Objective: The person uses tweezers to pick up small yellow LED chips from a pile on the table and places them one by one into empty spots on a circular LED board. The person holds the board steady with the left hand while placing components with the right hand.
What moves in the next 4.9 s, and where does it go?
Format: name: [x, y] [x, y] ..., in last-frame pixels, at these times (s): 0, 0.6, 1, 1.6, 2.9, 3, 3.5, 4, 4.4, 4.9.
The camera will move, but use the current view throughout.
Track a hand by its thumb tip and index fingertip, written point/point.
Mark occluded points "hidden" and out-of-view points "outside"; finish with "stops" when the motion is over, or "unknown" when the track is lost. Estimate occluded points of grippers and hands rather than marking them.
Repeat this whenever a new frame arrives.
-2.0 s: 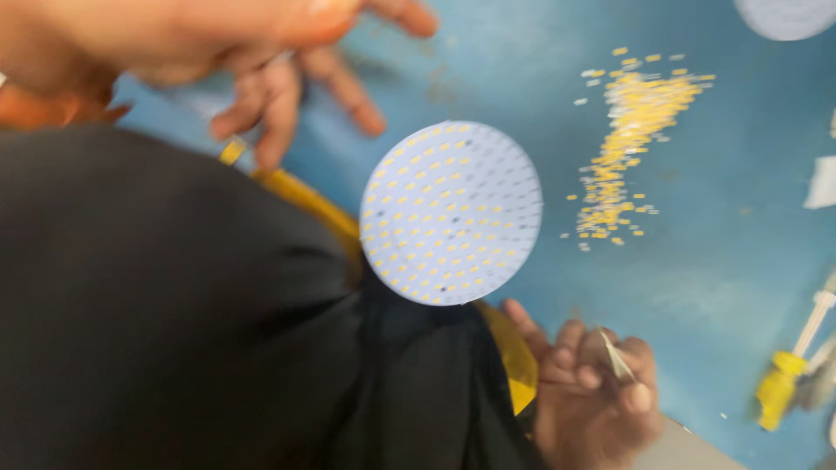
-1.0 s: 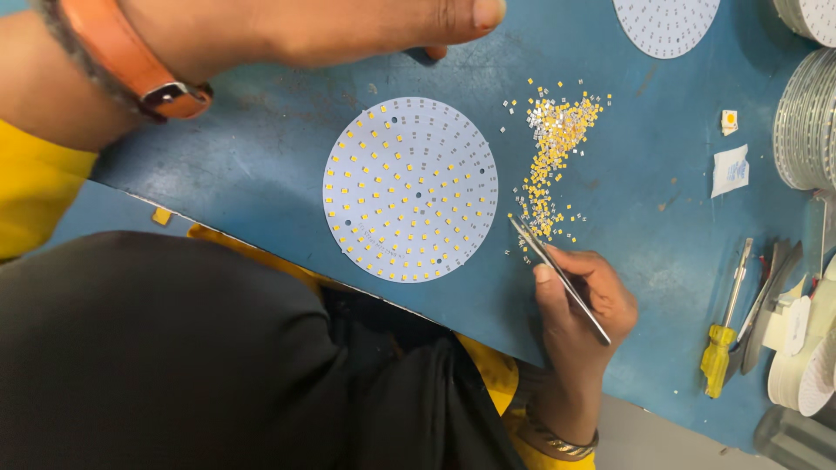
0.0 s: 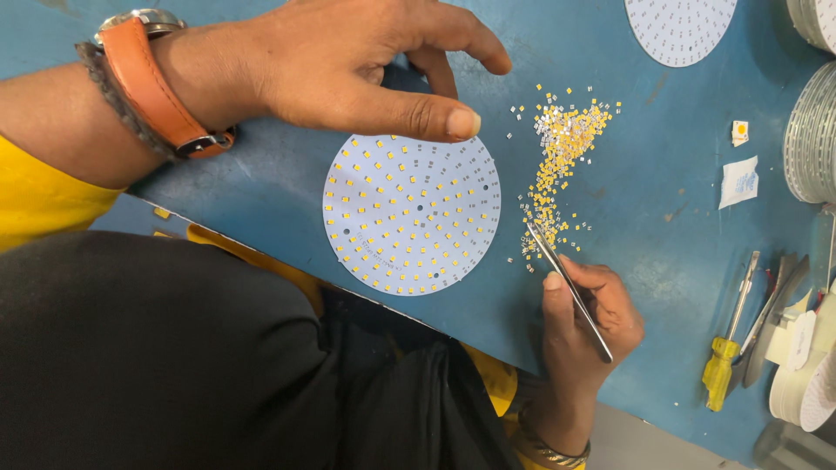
metal tweezers: [570, 291] [509, 348] [557, 308] [529, 332] [574, 333] [566, 330] [561, 329] [561, 337] [508, 343] [546, 339]
left hand: [465, 139]/[490, 63] [455, 134]/[476, 68] [457, 135]/[481, 70] [452, 126]/[472, 71] [447, 127]/[469, 72] [441, 136]/[465, 74] [437, 135]/[455, 74] unknown
right hand: [552, 272]/[564, 262] [491, 325]/[503, 324] [539, 286]/[548, 280] [512, 308]/[522, 303] [564, 312]/[576, 306] [553, 311]/[566, 303] [547, 312]/[561, 304] [539, 319]/[551, 310] [486, 320]/[503, 320] [528, 317]/[541, 308]

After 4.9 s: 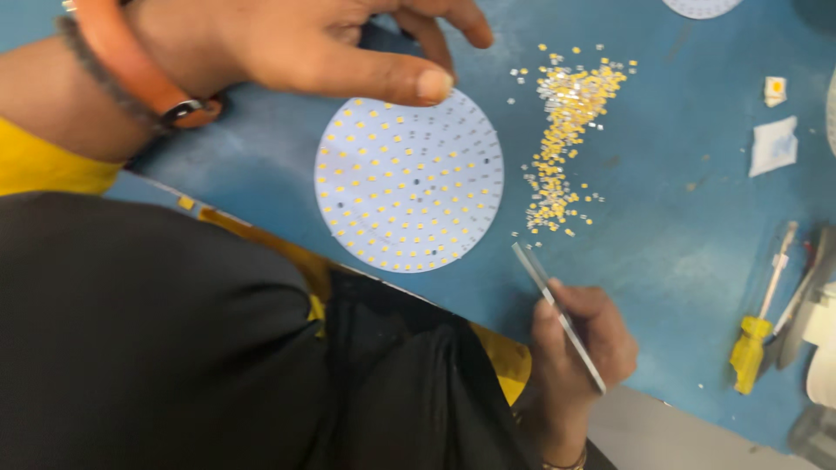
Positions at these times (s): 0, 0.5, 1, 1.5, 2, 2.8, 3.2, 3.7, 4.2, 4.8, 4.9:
metal tweezers: [560, 317] [550, 320] [592, 309] [569, 306] [572, 303] [519, 317] [497, 335] [524, 342] [632, 274] [561, 310] [587, 304]
left hand: [435, 95]/[471, 35] [434, 105]/[470, 37] [435, 105]/[467, 35] [429, 108]/[465, 34] [425, 101]/[465, 28] [450, 116]/[485, 58] [443, 120]/[476, 59] [444, 117]/[473, 57] [439, 124]/[477, 58] stops
right hand: [541, 295]/[554, 285] [538, 296]/[553, 290] [577, 286]/[588, 279] [554, 289]/[569, 277] [559, 285]/[573, 276] [499, 301]/[517, 299] [480, 312]/[496, 311] [505, 317]/[523, 309] [611, 258]/[622, 251] [550, 288]/[560, 282] [567, 283]/[577, 276]

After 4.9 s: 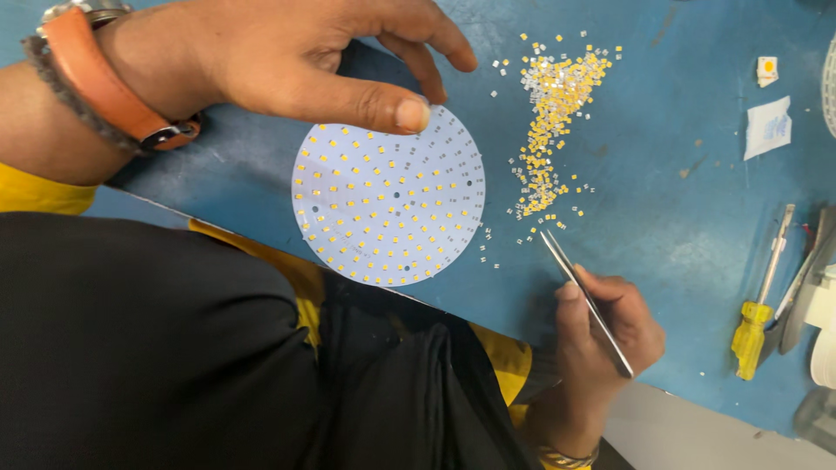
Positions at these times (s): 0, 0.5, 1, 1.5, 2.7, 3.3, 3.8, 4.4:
metal tweezers: [588, 304] [575, 303] [567, 303] [521, 317] [593, 293] [631, 293] [565, 308] [529, 292]
left hand: [420, 132]/[458, 55] [419, 130]/[457, 57] [423, 133]/[460, 58] [421, 123]/[460, 56] [415, 136]/[456, 56] [411, 136]/[461, 64] [436, 108]/[484, 38] [430, 121]/[474, 43]
right hand: [567, 283]/[577, 275] [553, 285]/[569, 275] [552, 286]/[568, 275] [495, 299]/[517, 296] [575, 272]/[589, 262] [645, 306]/[622, 305] [555, 297]/[556, 290] [505, 279]/[520, 268]

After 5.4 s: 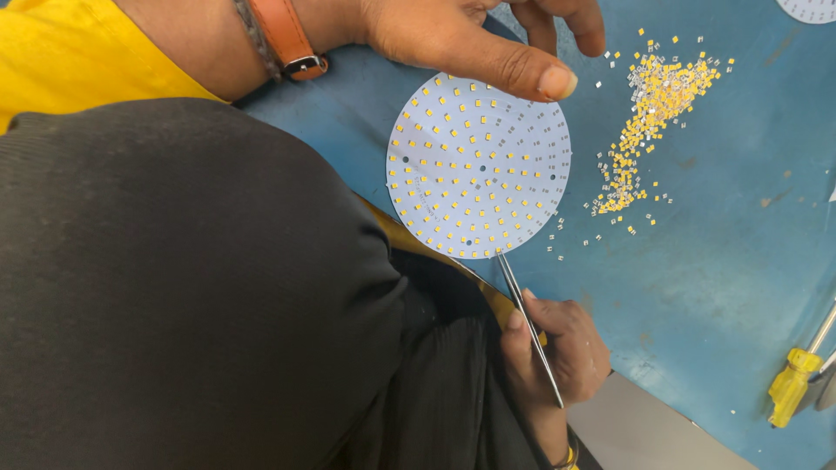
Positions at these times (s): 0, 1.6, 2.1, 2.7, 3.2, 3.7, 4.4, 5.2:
metal tweezers: [532, 330] [647, 304] [532, 346] [534, 348] [650, 316] [640, 317] [636, 313] [618, 331]
round white LED board with yellow chips: [478, 164] [498, 178] [470, 177] [485, 174] [494, 178] [493, 181] [499, 178] [505, 167]
left hand: [553, 104]/[582, 47] [552, 112]/[626, 34] [554, 96]/[600, 32] [538, 97]/[591, 35] [527, 108]/[598, 41] [528, 112]/[591, 46] [535, 108]/[588, 48] [571, 83]/[616, 28]
right hand: [516, 306]/[534, 304] [633, 286]/[645, 276] [517, 322]/[532, 316] [526, 322]/[545, 319] [633, 294]/[645, 286] [626, 297]/[641, 288] [621, 294]/[639, 283] [615, 315]/[619, 314]

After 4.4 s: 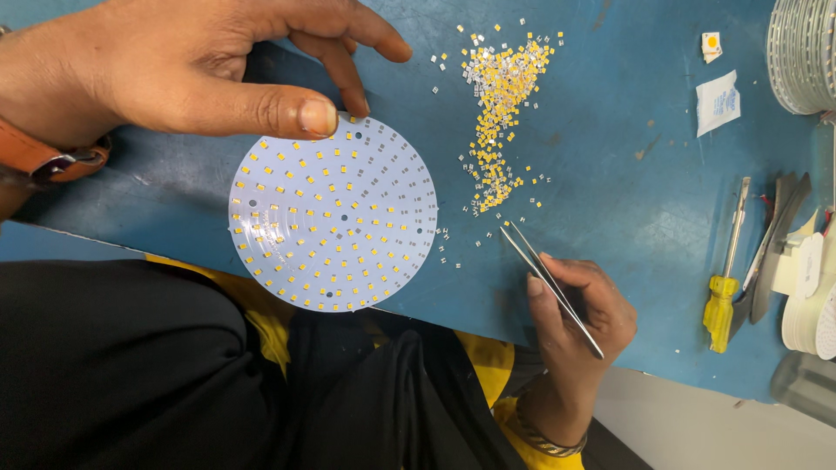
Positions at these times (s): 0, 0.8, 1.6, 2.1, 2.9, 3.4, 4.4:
metal tweezers: [554, 290] [532, 318] [486, 322] [483, 326] [602, 271] [601, 268] [573, 261]
round white LED board with yellow chips: [333, 211] [335, 199] [339, 196] [334, 199] [350, 206] [348, 207] [343, 206]
left hand: [330, 135]/[387, 49] [349, 103]/[399, 25] [372, 96]/[406, 24] [359, 104]/[395, 31] [351, 123]/[411, 36] [352, 123]/[412, 35] [369, 109]/[416, 40]
right hand: [537, 274]/[550, 258] [525, 302]/[531, 299] [465, 304]/[481, 298] [465, 304]/[482, 295] [584, 253]/[596, 243] [584, 253]/[593, 242] [548, 244]/[558, 234]

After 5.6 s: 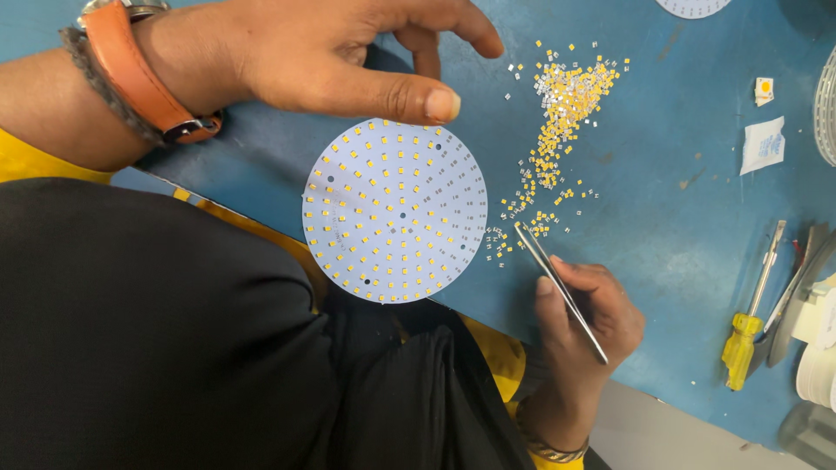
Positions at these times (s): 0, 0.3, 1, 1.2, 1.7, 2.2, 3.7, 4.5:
metal tweezers: [563, 294] [564, 293] [547, 320] [531, 318] [531, 313] [547, 276] [559, 302] [562, 298]
left hand: [447, 121]/[484, 47] [439, 126]/[484, 52] [446, 112]/[491, 48] [452, 113]/[489, 54] [443, 111]/[486, 55] [444, 126]/[491, 63] [442, 122]/[483, 59] [434, 129]/[476, 65]
right hand: [546, 272]/[561, 262] [549, 273]/[563, 262] [530, 299]/[542, 289] [506, 303]/[522, 294] [508, 290]/[523, 276] [531, 255]/[545, 242] [543, 286]/[555, 274] [545, 281]/[557, 268]

